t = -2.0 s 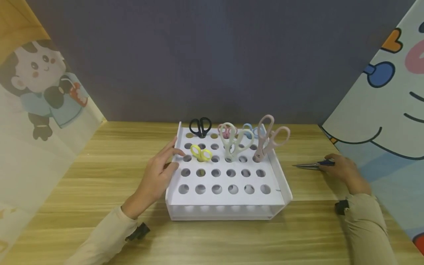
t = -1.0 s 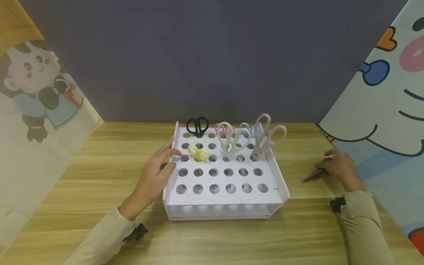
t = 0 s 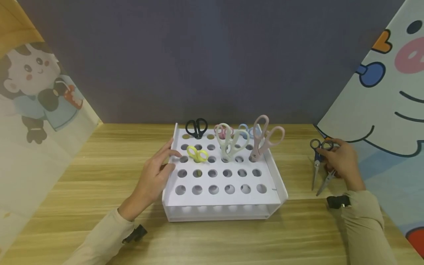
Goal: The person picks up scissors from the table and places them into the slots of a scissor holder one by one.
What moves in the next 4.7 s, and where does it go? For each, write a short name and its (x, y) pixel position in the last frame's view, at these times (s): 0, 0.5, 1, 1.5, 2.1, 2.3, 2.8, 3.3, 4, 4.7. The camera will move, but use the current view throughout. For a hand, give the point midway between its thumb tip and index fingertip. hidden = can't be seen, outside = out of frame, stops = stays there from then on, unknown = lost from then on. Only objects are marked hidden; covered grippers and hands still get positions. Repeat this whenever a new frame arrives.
dark blue-handled scissors: (318, 158) (313, 150) (313, 147) (315, 141) (319, 139) (319, 139) (320, 142) (286, 157) (264, 179) (264, 183)
right hand: (326, 143) (322, 140) (321, 137) (325, 133) (332, 132) (333, 133) (338, 134) (301, 150) (272, 173) (271, 179)

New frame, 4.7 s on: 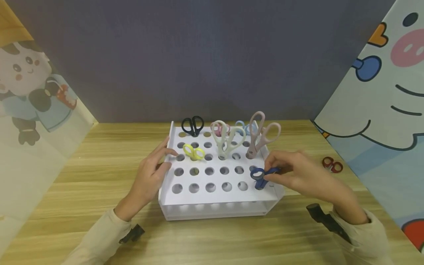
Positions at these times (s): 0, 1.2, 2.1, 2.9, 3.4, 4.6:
red-handled scissors: (330, 168) (330, 168) (322, 181) (318, 191) (315, 185) (321, 163)
right hand: (268, 177) (324, 162) (327, 177) (331, 187) (329, 182) (339, 148)

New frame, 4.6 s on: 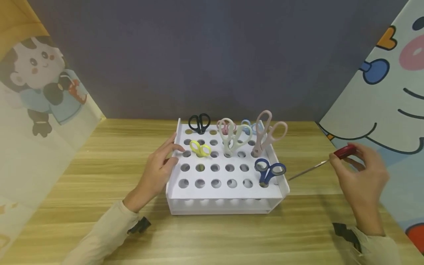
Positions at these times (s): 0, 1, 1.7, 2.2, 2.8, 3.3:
red-handled scissors: (329, 160) (334, 139) (311, 129) (253, 142) (210, 161) (199, 179)
right hand: (344, 149) (356, 123) (331, 113) (269, 127) (211, 154) (196, 179)

